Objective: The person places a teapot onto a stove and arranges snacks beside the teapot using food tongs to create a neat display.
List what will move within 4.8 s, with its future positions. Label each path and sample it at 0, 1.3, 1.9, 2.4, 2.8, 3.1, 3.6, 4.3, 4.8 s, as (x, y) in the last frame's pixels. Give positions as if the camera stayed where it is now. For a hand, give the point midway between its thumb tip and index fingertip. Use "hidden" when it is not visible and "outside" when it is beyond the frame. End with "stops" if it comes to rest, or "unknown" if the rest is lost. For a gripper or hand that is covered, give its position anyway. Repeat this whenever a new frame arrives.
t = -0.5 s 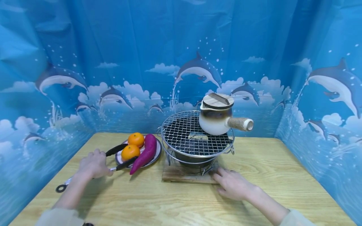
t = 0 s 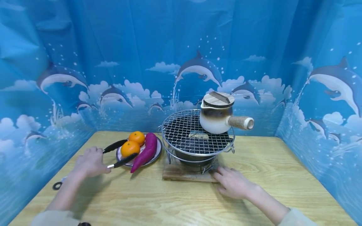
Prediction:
metal tongs with black tips: (111, 166) (114, 158) (117, 154) (119, 152) (122, 150) (124, 149) (128, 148) (134, 148) (139, 148)
orange: (130, 149) (133, 138) (136, 133) (140, 129) (143, 126) (147, 125) (151, 124) (160, 124) (164, 125)
left hand: (105, 163) (106, 155) (109, 150) (111, 145) (113, 142) (116, 140) (119, 139) (128, 138) (131, 138)

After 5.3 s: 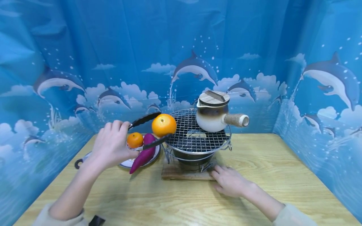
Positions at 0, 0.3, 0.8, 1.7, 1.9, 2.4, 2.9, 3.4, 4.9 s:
metal tongs with black tips: (139, 149) (142, 149) (147, 148) (159, 150) (162, 151) (168, 152) (173, 153) (178, 152) (187, 152)
orange: (164, 126) (167, 126) (172, 126) (186, 130) (189, 132) (195, 133) (202, 134) (206, 134) (213, 134)
left hand: (133, 139) (136, 139) (141, 139) (155, 139) (157, 140) (164, 142) (171, 142) (175, 141) (184, 142)

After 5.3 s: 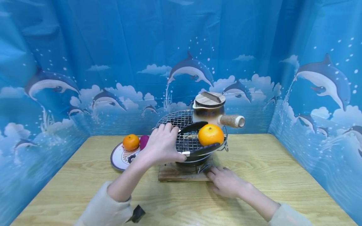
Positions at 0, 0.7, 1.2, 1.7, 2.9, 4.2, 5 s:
metal tongs with black tips: (186, 153) (186, 154) (187, 155) (183, 156) (155, 148) (135, 144) (129, 146)
left hand: (181, 145) (181, 146) (181, 146) (178, 147) (150, 139) (130, 138) (123, 141)

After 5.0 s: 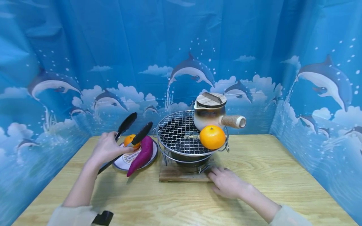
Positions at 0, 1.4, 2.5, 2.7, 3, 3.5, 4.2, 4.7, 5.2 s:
metal tongs with black tips: (130, 146) (123, 152) (120, 156) (120, 157) (120, 158) stops
left hand: (124, 141) (115, 148) (113, 156) stops

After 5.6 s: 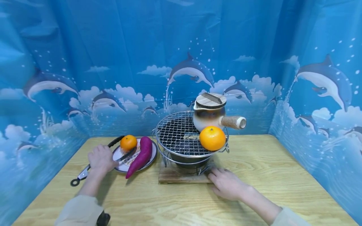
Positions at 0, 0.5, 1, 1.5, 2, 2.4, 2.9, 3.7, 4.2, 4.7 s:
orange: (128, 143) (129, 142) (130, 138) (131, 135) (133, 135) (133, 135) (136, 135) (138, 133) (138, 133) (142, 132)
left hand: (111, 159) (111, 158) (111, 155) (110, 153) (110, 155) (109, 154) (110, 153) (110, 151) stops

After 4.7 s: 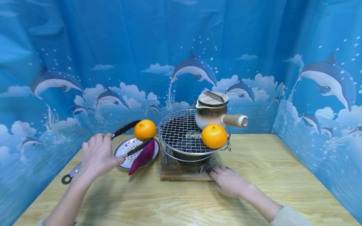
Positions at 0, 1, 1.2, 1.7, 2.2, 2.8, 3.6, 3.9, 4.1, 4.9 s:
metal tongs with black tips: (123, 156) (126, 156) (127, 156) (130, 156) (132, 156) (135, 157) (141, 159) (143, 159) (144, 159) (150, 160)
orange: (145, 130) (149, 129) (150, 129) (155, 130) (158, 131) (162, 131) (169, 133) (171, 134) (172, 134) (179, 136)
left hand: (115, 147) (118, 147) (119, 147) (122, 147) (125, 147) (129, 147) (136, 147) (138, 148) (139, 148) (146, 148)

